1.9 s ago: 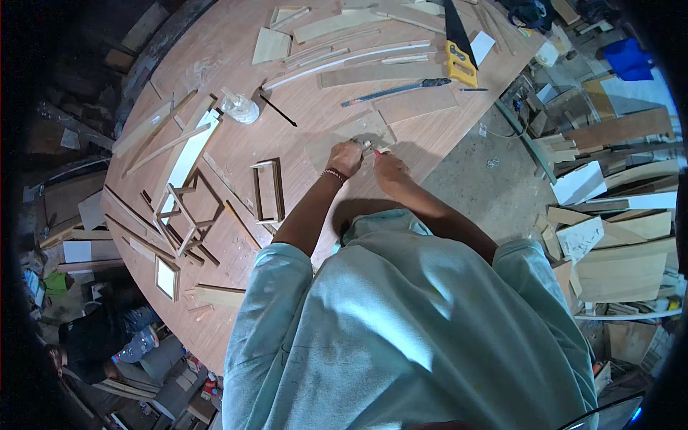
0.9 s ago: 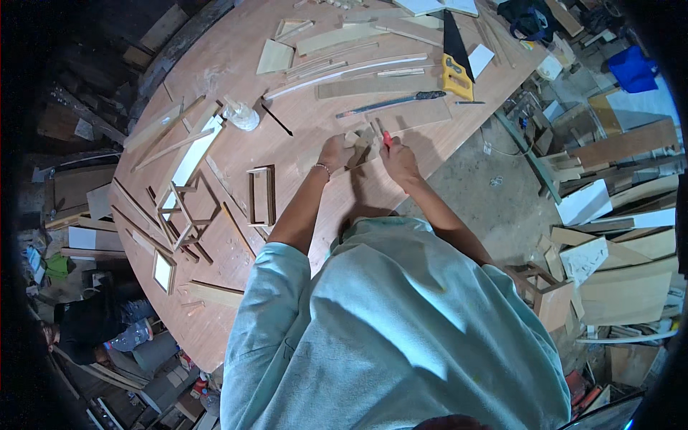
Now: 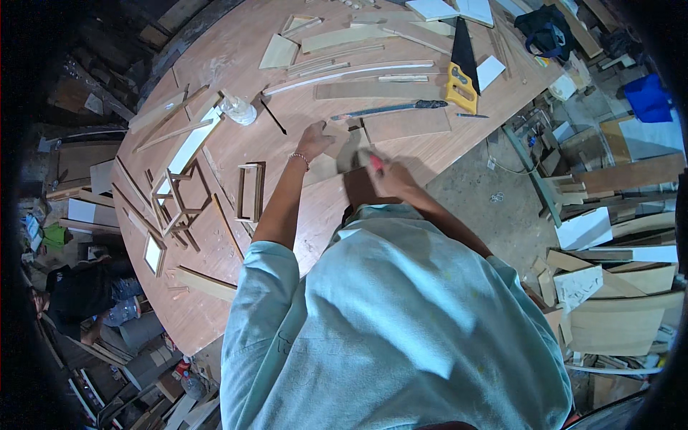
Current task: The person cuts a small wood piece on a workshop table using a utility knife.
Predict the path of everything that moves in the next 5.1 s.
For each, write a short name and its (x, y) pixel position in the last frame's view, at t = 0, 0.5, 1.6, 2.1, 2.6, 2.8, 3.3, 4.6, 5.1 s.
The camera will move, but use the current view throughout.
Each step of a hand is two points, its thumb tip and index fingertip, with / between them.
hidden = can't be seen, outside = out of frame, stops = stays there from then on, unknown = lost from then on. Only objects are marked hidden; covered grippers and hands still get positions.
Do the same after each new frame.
red utility knife: (376, 162) (393, 153) (367, 154) (366, 154) (366, 155) (369, 155) (370, 153) (365, 149) (359, 145)
small wood piece: (337, 128) (337, 128) (349, 139) stops
left hand: (333, 140)/(327, 131) (335, 144)/(330, 135) (351, 151)/(341, 145) (348, 151)/(342, 148) (354, 157)/(350, 153) (353, 155)/(347, 150) stops
right hand: (377, 172)/(386, 167) (384, 164)/(396, 160) (368, 164)/(377, 163) (368, 165)/(373, 166) (364, 166)/(368, 166) (366, 165)/(371, 171) (373, 160)/(378, 160) (367, 156)/(374, 156) (363, 152)/(368, 153)

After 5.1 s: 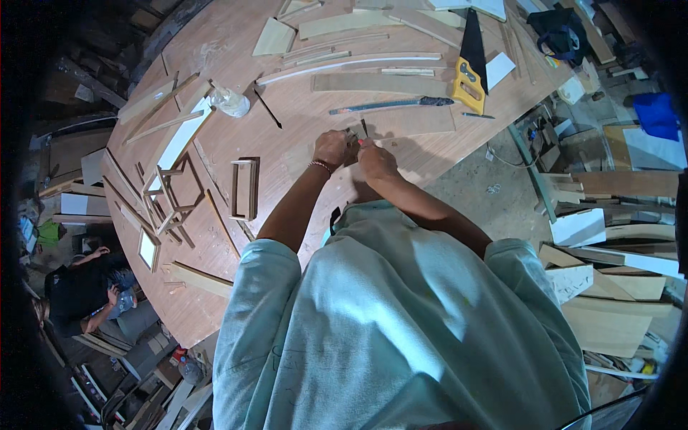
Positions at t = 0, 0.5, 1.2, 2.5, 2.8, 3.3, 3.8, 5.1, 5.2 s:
red utility knife: (359, 142) (370, 145) (372, 118) (362, 141) (360, 145) (357, 148) (366, 151) stops
left hand: (350, 146)/(343, 143) (346, 142)/(341, 135) (353, 140)/(344, 123) (336, 144)/(330, 136) (338, 144)/(332, 139) (349, 150)/(338, 146) (343, 149)/(334, 144) (341, 151)/(334, 141) (336, 151)/(333, 142)
right hand: (363, 150)/(368, 150) (366, 150)/(371, 152) (356, 127)/(363, 123) (358, 150)/(370, 149) (357, 155)/(367, 154) (361, 160)/(363, 160) (360, 158)/(364, 165) stops

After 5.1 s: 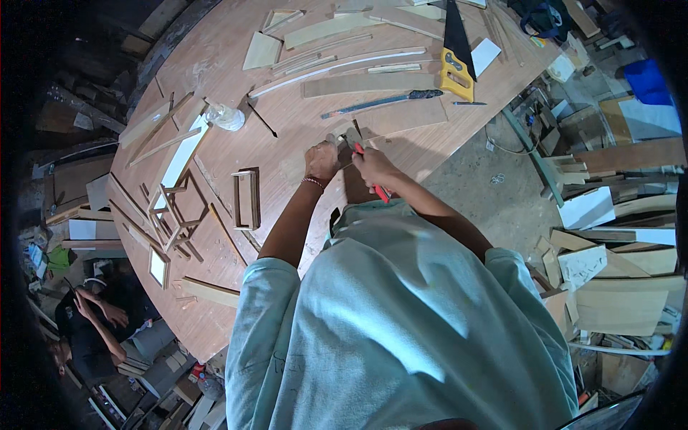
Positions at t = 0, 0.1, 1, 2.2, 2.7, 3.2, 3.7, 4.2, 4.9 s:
left hand: (337, 154)/(329, 145) (332, 154)/(328, 145) (340, 145)/(331, 140) (340, 155)/(325, 136) (343, 148)/(333, 136) (343, 154)/(337, 140) (339, 151)/(333, 141) (340, 151)/(333, 141) (351, 163)/(334, 139)
right hand: (355, 159)/(360, 165) (355, 158)/(359, 168) (354, 156)/(364, 153) (358, 161)/(369, 157) (358, 163)/(368, 159) (361, 164)/(365, 161) (359, 156)/(370, 156) (359, 162)/(369, 157) (363, 154)/(371, 149)

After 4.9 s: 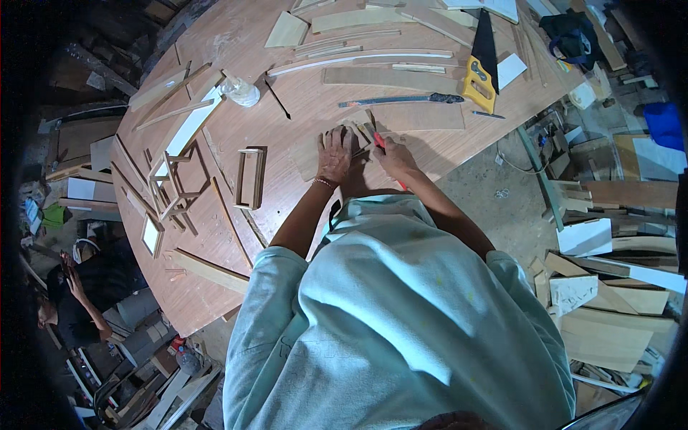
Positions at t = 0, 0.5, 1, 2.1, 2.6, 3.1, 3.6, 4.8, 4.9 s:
red utility knife: (380, 141) (374, 142) (369, 140) (360, 135) stops
small wood piece: (360, 134) (351, 143) (342, 127) (349, 130) (345, 124) (345, 126) (348, 127) stops
left hand: (362, 156)/(348, 129) (346, 152)/(345, 135) (338, 136)/(333, 125) (351, 140)/(339, 129) (338, 135)/(335, 125) (338, 131)/(335, 121) (348, 134)/(338, 126) (353, 138)/(349, 134) (352, 137)/(347, 132)
right hand: (375, 148)/(384, 145) (371, 152)/(385, 147) (366, 150)/(377, 147) (361, 146)/(367, 145) (362, 145)/(373, 152) (360, 144)/(370, 146) (360, 145)/(369, 143) (364, 142)/(370, 145) (361, 144)/(371, 150)

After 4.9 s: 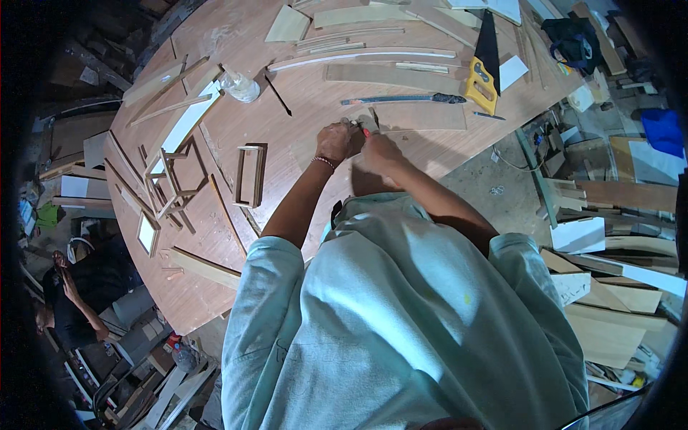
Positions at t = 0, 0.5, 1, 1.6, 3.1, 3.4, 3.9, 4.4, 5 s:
red utility knife: (367, 133) (375, 132) (365, 134) (366, 132) (376, 134) (376, 136) (378, 144) (375, 147) (372, 146)
small wood piece: (353, 124) (348, 121) (347, 123) (354, 126) (350, 135) (350, 138) (350, 133) (352, 134) (351, 139)
left hand: (353, 135)/(348, 129) (347, 130)/(340, 121) (344, 133)/(340, 122) (348, 139)/(344, 131) (344, 150)/(341, 131) (344, 151)/(341, 133) (355, 153)/(347, 135) stops
right hand: (364, 142)/(373, 149) (372, 141)/(379, 140) (368, 141)/(371, 138) (364, 142)/(372, 149) (374, 147)/(386, 137) (374, 148)/(385, 140) (378, 155)/(387, 150) (376, 159)/(384, 152) (376, 149)/(381, 153)

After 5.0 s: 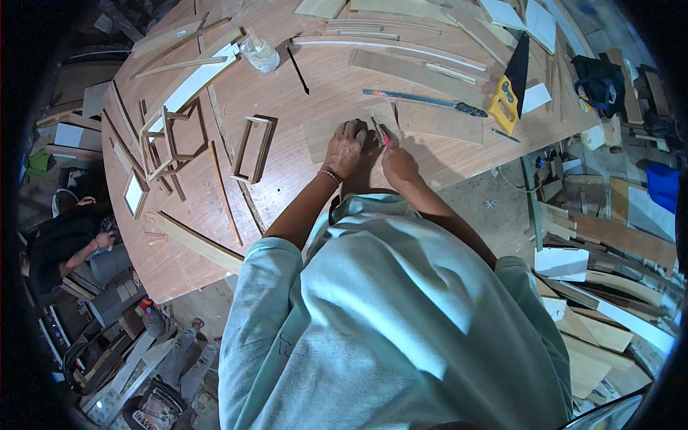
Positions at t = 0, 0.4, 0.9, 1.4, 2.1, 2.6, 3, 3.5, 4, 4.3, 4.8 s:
red utility knife: (386, 141) (389, 143) (392, 141) (389, 128) (378, 121) (380, 119) (381, 124) (385, 129) (393, 115) (387, 122) (384, 124)
small wood piece: (367, 130) (369, 132) (372, 132) (361, 110) (362, 106) (365, 110) (363, 103) (368, 106) (373, 108) stops
left hand: (364, 148)/(364, 129) (366, 150)/(364, 130) (368, 147)/(363, 128) (351, 118)/(349, 106) (355, 117)/(353, 108) (356, 114)/(354, 106) (353, 112)/(354, 101) (358, 114)/(357, 104) (362, 114)/(361, 105) (360, 117)/(360, 108) (368, 120)/(364, 110)
right hand: (390, 145)/(393, 150) (386, 153)/(395, 149) (387, 152)/(399, 146) (382, 140)/(395, 134) (377, 130)/(382, 131) (374, 128)/(380, 130) (378, 135)/(384, 135) (377, 140)/(390, 139) (388, 128)/(398, 129) (382, 133)/(392, 132) (382, 134)/(390, 132)

